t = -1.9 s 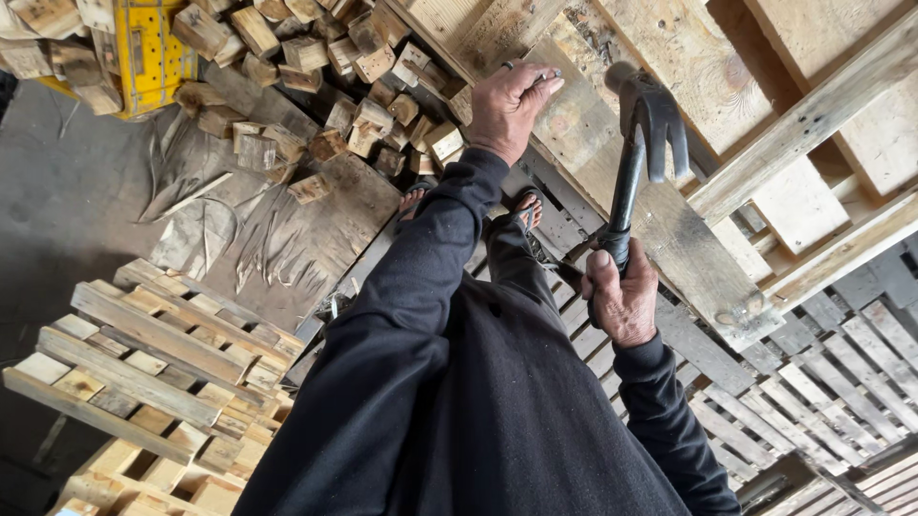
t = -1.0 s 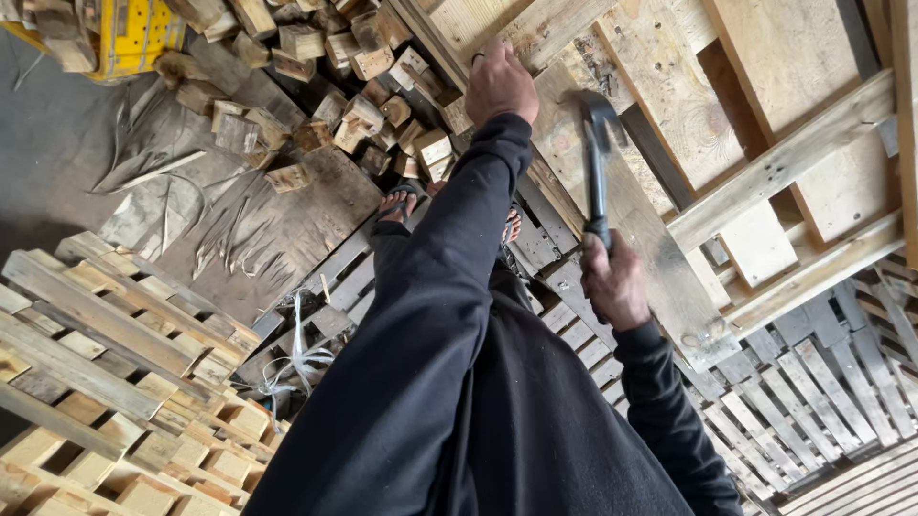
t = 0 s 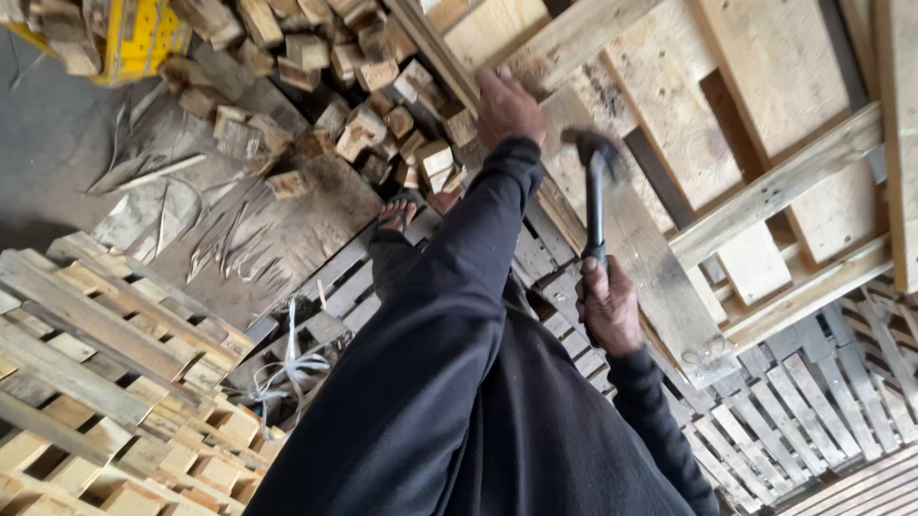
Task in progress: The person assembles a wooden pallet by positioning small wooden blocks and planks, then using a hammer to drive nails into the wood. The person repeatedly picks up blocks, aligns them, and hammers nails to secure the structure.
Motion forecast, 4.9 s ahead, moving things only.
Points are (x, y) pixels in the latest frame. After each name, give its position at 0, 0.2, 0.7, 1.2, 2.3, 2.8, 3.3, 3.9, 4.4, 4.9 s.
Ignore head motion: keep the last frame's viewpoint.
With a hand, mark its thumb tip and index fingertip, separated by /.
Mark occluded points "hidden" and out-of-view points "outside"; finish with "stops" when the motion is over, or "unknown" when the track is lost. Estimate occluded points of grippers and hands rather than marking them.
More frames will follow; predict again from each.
claw hammer: (595, 204) (585, 203) (604, 256) (581, 264) (611, 230) (603, 225) (608, 224) (799, 349) (610, 250) (708, 165)
left hand: (503, 65)/(496, 73) (507, 67)/(495, 76) (512, 81)/(520, 88) (559, 156)/(564, 148) (592, 75)/(563, 87) (592, 75)/(562, 95) (592, 78)/(564, 103) (571, 62)/(557, 102) (558, 57)/(539, 93) (553, 185)/(535, 213)
right hand: (590, 257)/(584, 268) (575, 254)/(568, 268) (567, 292)/(556, 302) (548, 298)/(541, 302) (607, 289)/(608, 308) (612, 294)/(609, 301) (619, 306)/(612, 314) (726, 363)/(704, 336) (574, 290)/(569, 286) (698, 206)/(718, 199)

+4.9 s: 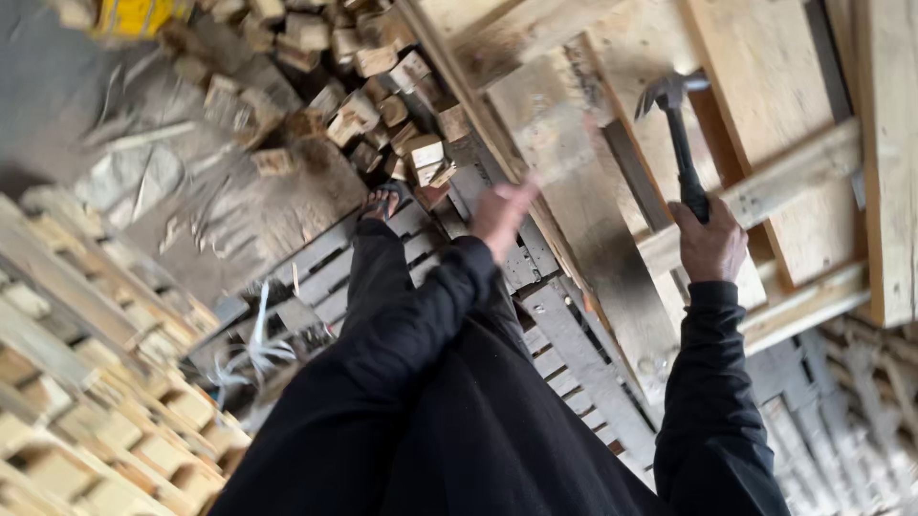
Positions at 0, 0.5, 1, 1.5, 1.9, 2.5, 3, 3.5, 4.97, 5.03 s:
claw hammer: (683, 151) (572, 173) stops
weathered plank with three attached blocks: (588, 229) (588, 229) (158, 251) (29, 287) outside (80, 319) (82, 316) (73, 294) (47, 271) (47, 271)
left hand: (529, 167)/(510, 197) (546, 185)/(554, 179) (121, 279)/(170, 256) (17, 301)/(55, 275) (34, 275)/(47, 301) (97, 301)/(76, 323) (136, 399)/(163, 379) (142, 376)/(166, 361) (218, 237)/(229, 244) (226, 228)/(241, 240)
right hand: (677, 205)/(698, 200) (564, 221)/(580, 219) (247, 229)/(290, 233) (78, 248)/(107, 274) (71, 238)/(98, 243) (5, 252)/outside (11, 248)/outside outside (208, 267)/(206, 255) (224, 262)/(223, 250)

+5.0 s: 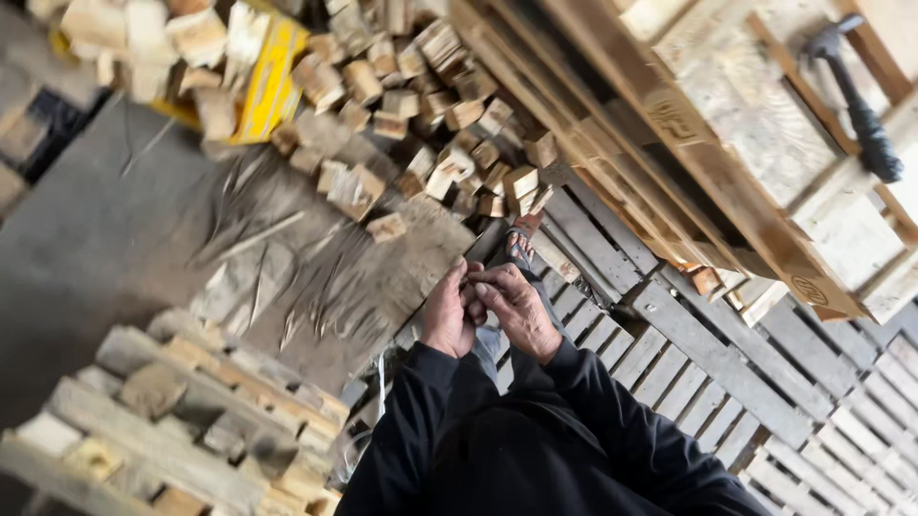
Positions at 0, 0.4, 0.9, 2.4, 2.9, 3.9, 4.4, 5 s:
dark gray wooden block: (349, 191) (349, 191) (349, 191) (336, 191) (416, 212) (401, 198) (421, 210) (444, 203)
pale cream wooden block: (331, 176) (331, 176) (331, 176) (331, 176) (331, 176) (390, 204) (459, 232) (476, 231)
left hand: (456, 262)/(474, 269) (571, 78)/(581, 87) unknown
right hand: (483, 289)/(471, 279) (608, 196)/(596, 190) (574, 212)/(563, 213) (411, 221)/(432, 197) (437, 222)/(431, 228) (427, 223)/(435, 219) (461, 230)/(449, 232) (486, 234)/(473, 233)

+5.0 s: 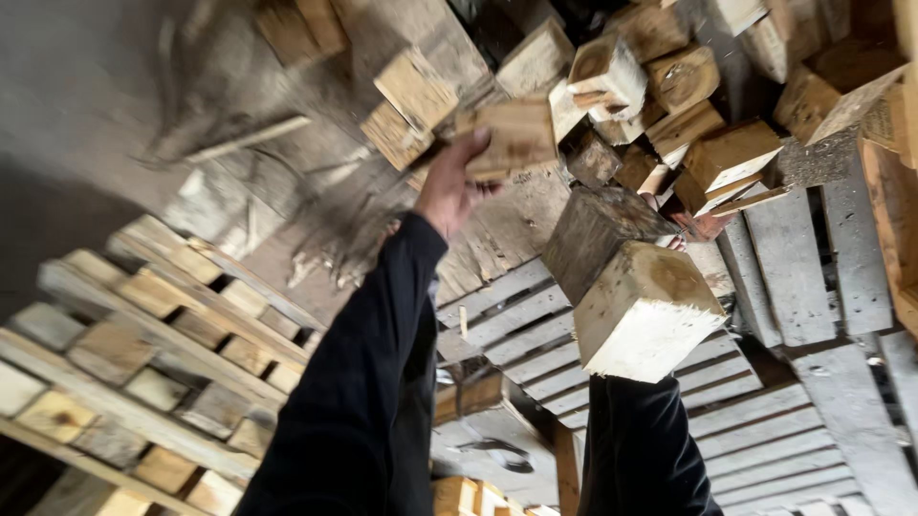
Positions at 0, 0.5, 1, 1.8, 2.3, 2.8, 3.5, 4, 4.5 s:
dark gray wooden block: (600, 236) outside hidden hidden hidden hidden hidden hidden hidden
pale cream wooden block: (645, 311) outside hidden hidden hidden hidden hidden hidden hidden
left hand: (483, 135)/(496, 135) outside unknown
right hand: (660, 296)/(627, 259) outside outside outside outside outside outside unknown

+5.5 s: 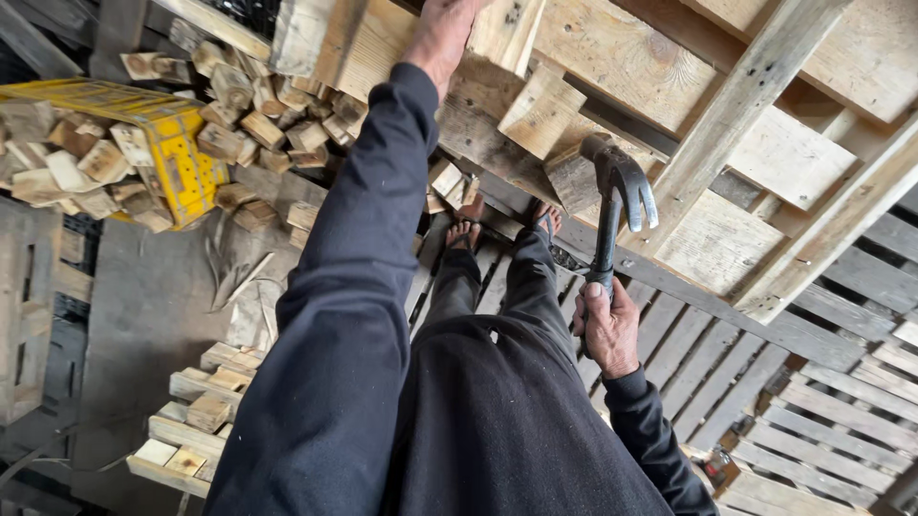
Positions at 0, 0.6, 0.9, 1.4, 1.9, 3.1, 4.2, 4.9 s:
claw hammer: (610, 229) (572, 207) (598, 231) (587, 217) (623, 233) (528, 437) (649, 226) (643, 237)
brown wooden block with nail marks: (506, 32) (492, 137) (545, 122) (530, 121) (566, 66) (574, 71) (540, 50) (534, 119)
left hand: outside (463, 132)/(482, 104) (526, 112)/(528, 77) (542, 184)/(483, 91) (556, 123)/(527, 39) (544, 128)/(530, 48) (538, 83)/(487, 20) (465, 103)/(531, 136)
right hand: (593, 282)/(584, 290) (575, 249)/(562, 269) (594, 275)/(575, 289) (590, 253)/(585, 266) (629, 273)/(613, 279) (705, 293)/(677, 229) (637, 265)/(622, 273) (616, 276)/(601, 286)

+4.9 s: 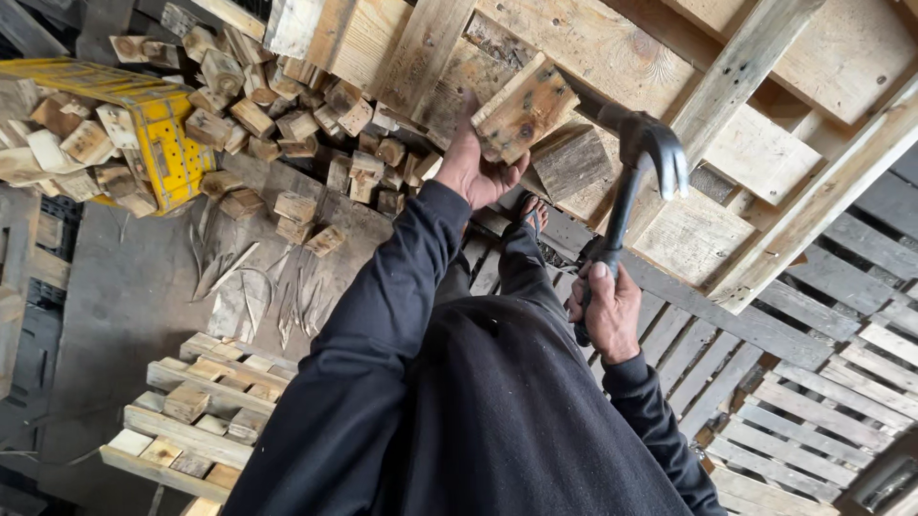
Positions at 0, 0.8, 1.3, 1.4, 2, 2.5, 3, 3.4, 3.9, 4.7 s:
claw hammer: (622, 208) (826, 377) (663, 190) (672, 157) (845, 218) (650, 171) (628, 197) (622, 209) (618, 204) (547, 154)
brown wooden block with nail marks: (524, 109) (527, 121) (530, 116) (534, 112) (536, 107) (538, 107) (488, 73) (489, 10) (509, 25) (462, 78)
left hand: (458, 91)/(520, 126) (537, 159)/(487, 101) (535, 166)/(484, 105) (535, 160)/(480, 98) (542, 158)/(490, 94) (547, 158)/(493, 101) (537, 122)/(465, 107) (460, 77)/(406, 54) (536, 14)/(510, 23) (475, 110)/(423, 86)
right hand: (599, 261)/(585, 272) (761, 361)/(709, 285) (632, 254)/(621, 275) (653, 234)/(631, 251) (755, 254)/(719, 234) (620, 226)/(612, 235) (610, 259)/(598, 267) (608, 264)/(596, 276) (606, 264)/(592, 278) (562, 195)/(543, 227)

